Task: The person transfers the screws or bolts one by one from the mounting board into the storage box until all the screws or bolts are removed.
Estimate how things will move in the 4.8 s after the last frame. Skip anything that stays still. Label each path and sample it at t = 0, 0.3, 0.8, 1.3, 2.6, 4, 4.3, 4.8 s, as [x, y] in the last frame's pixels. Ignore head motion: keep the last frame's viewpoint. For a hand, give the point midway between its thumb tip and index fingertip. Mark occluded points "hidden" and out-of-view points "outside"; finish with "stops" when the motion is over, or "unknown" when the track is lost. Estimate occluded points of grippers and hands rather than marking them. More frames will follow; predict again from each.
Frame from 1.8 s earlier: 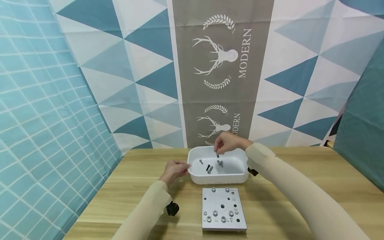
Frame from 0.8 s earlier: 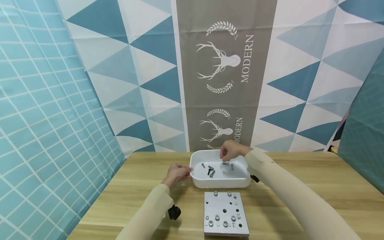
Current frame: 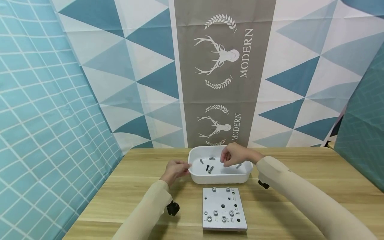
silver socket-head bolt: [224, 219] [224, 219] [224, 219] [224, 219] [224, 218] hidden [224, 216] [225, 208]
right hand: [221, 165] [222, 169] [222, 180] [220, 195] [220, 220] unknown

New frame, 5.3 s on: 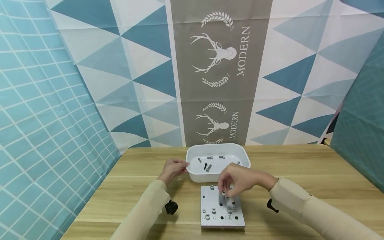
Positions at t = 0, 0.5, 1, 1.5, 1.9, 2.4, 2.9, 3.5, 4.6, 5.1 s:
silver socket-head bolt: [224, 196] [224, 186] [224, 176] [220, 168] [218, 162] [216, 156] [214, 154] [213, 159] stops
right hand: [222, 196] [223, 186] [222, 176] [219, 167] [217, 161] [214, 156] [211, 153] [211, 153] [212, 164] [209, 174]

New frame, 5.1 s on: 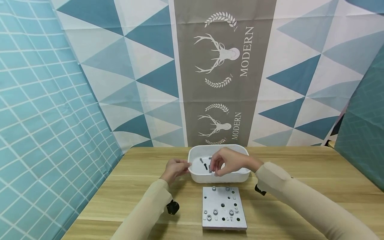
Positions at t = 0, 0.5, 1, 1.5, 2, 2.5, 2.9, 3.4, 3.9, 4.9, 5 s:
silver socket-head bolt: [209, 217] [209, 217] [209, 217] [209, 217] [209, 217] [209, 217] [209, 216] [209, 215] [210, 207] [217, 182] [218, 180]
right hand: [211, 175] [211, 191] [210, 205] [206, 218] [206, 222] [205, 222] [205, 220] [206, 218] [207, 208] [215, 183] [215, 180]

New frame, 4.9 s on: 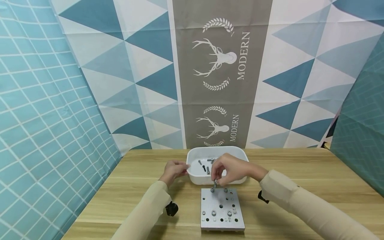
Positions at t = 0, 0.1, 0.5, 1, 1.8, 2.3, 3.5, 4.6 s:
silver socket-head bolt: [215, 183] [216, 181] [216, 174] [214, 166] [214, 158] [214, 158] hidden hidden
right hand: [213, 183] [213, 181] [215, 173] [211, 165] [212, 156] [212, 156] [215, 164] [212, 184]

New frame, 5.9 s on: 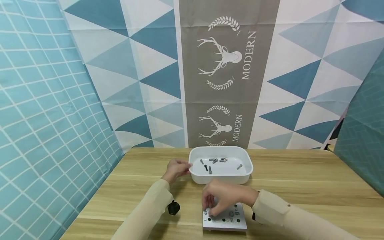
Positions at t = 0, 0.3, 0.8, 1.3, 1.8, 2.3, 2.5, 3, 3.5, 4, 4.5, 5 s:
small silver bolt: [206, 213] [206, 213] [205, 213] [205, 212] [206, 209] [208, 204] [210, 201] [214, 191] [215, 182] [216, 173] [214, 163] [216, 158]
right hand: [205, 213] [203, 214] [203, 216] [203, 215] [203, 210] [206, 204] [207, 201] [212, 190] [213, 181] [213, 173] [212, 163] [214, 157]

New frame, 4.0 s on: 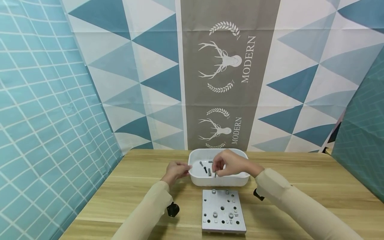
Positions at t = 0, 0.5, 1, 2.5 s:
small silver bolt: [215, 175] [214, 165] [215, 159] [216, 167]
right hand: [213, 174] [212, 164] [214, 158] unknown

